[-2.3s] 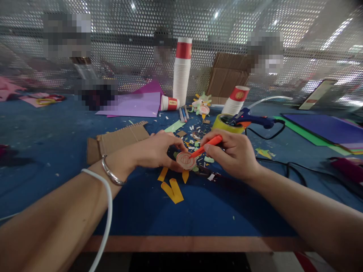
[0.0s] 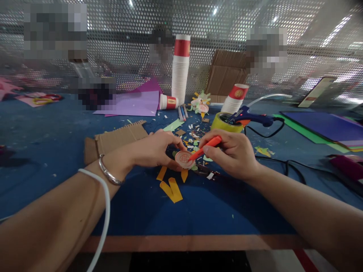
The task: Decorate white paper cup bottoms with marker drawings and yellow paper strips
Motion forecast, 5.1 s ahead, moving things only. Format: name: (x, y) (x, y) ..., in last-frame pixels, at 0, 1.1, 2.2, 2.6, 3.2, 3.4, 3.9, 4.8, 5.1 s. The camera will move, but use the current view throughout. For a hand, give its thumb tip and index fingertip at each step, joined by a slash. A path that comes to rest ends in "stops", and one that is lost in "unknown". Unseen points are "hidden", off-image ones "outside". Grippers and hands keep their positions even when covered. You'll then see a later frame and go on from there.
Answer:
orange marker: (205, 148) (204, 145) (196, 147) (195, 148) (199, 144) (198, 145) (200, 147) (205, 147) (205, 149)
right hand: (206, 147)/(202, 151) (204, 144)/(200, 147) (197, 149)/(192, 150) (197, 149)/(191, 150) (200, 145)/(195, 146) (199, 145)/(195, 147) (202, 147)/(196, 150) (205, 145)/(202, 149) (205, 148)/(200, 152)

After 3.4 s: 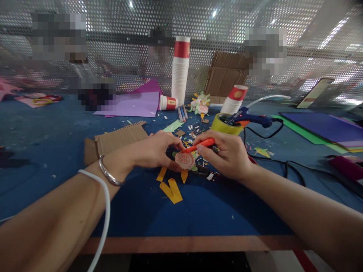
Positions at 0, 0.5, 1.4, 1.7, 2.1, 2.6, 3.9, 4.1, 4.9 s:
orange marker: (199, 146) (200, 148) (206, 148) (205, 150) (206, 150) (201, 151) (197, 150) (197, 147) (194, 148)
right hand: (200, 146)/(195, 148) (202, 148)/(196, 151) (206, 146)/(203, 150) (205, 148)/(200, 153) (207, 147)/(202, 152) (203, 148)/(198, 153) (198, 146)/(194, 151) (199, 144)/(194, 148) (195, 147)/(191, 150)

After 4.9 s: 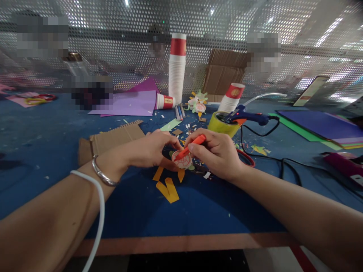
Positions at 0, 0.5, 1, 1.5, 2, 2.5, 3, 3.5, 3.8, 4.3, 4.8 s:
orange marker: (190, 147) (192, 149) (193, 147) (190, 147) (190, 146) (192, 145) (193, 143) (195, 143) (195, 143) (198, 143) (200, 143)
right hand: (191, 146)/(187, 149) (192, 147)/(188, 151) (195, 146)/(190, 150) (191, 145)/(187, 147) (192, 146)/(187, 147) (194, 144)/(189, 146) (194, 144)/(189, 145) (197, 143)/(192, 146) (198, 142)/(193, 145) (199, 143)/(195, 145) (201, 143)/(197, 146)

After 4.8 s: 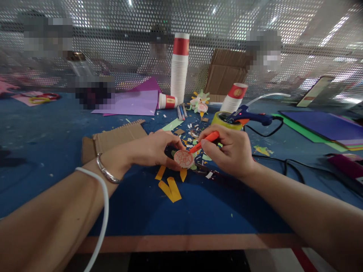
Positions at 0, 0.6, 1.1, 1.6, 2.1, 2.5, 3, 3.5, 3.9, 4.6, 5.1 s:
orange marker: (204, 142) (205, 145) (205, 147) (204, 148) (202, 150) (201, 148) (199, 150) (197, 151) (199, 151) (203, 146) (205, 145)
right hand: (205, 142)/(200, 145) (204, 143)/(201, 147) (205, 144)/(203, 149) (203, 147)/(201, 152) (203, 147)/(200, 152) (202, 147)/(199, 152) (199, 148)/(197, 154) (195, 151)/(196, 155) (198, 149)/(198, 155) (204, 143)/(201, 148) (204, 142)/(202, 148)

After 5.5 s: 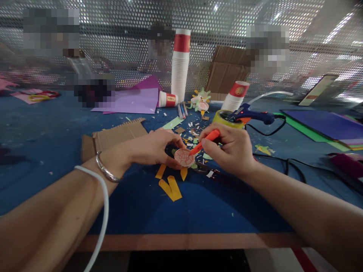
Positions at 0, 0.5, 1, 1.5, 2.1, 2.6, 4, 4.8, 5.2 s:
orange marker: (204, 143) (206, 141) (206, 141) (201, 141) (199, 141) (207, 140) (196, 146) (201, 147) (204, 135)
right hand: (204, 141)/(202, 145) (206, 140)/(203, 144) (206, 140)/(203, 145) (202, 140)/(199, 144) (201, 140)/(198, 144) (206, 139)/(202, 143) (195, 149)/(191, 148) (201, 141)/(199, 147) (206, 131)/(203, 134)

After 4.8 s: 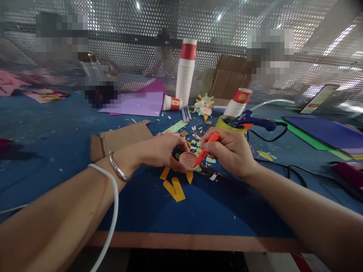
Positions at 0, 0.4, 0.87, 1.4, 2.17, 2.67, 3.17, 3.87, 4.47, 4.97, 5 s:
orange marker: (206, 150) (209, 139) (228, 119) (218, 120) (203, 132) (200, 139) (203, 141) (195, 151) (190, 147) stops
round paper cup bottom with drawing: (189, 161) (190, 159) (194, 132) (200, 126) (178, 112) (204, 90) (212, 90) (212, 90) (209, 92) stops
left hand: (186, 171)/(187, 155) (188, 170)/(185, 153) (192, 144)/(186, 128) (192, 140)/(193, 121) (174, 116)/(168, 111) (199, 86)/(195, 88) unknown
right hand: (206, 144)/(204, 150) (211, 134)/(208, 138) (226, 121)/(221, 117) (207, 132)/(210, 124) (205, 144)/(199, 141) (204, 148)/(195, 147) (204, 146)/(196, 146) (198, 159)/(189, 155) (196, 161)/(189, 158) stops

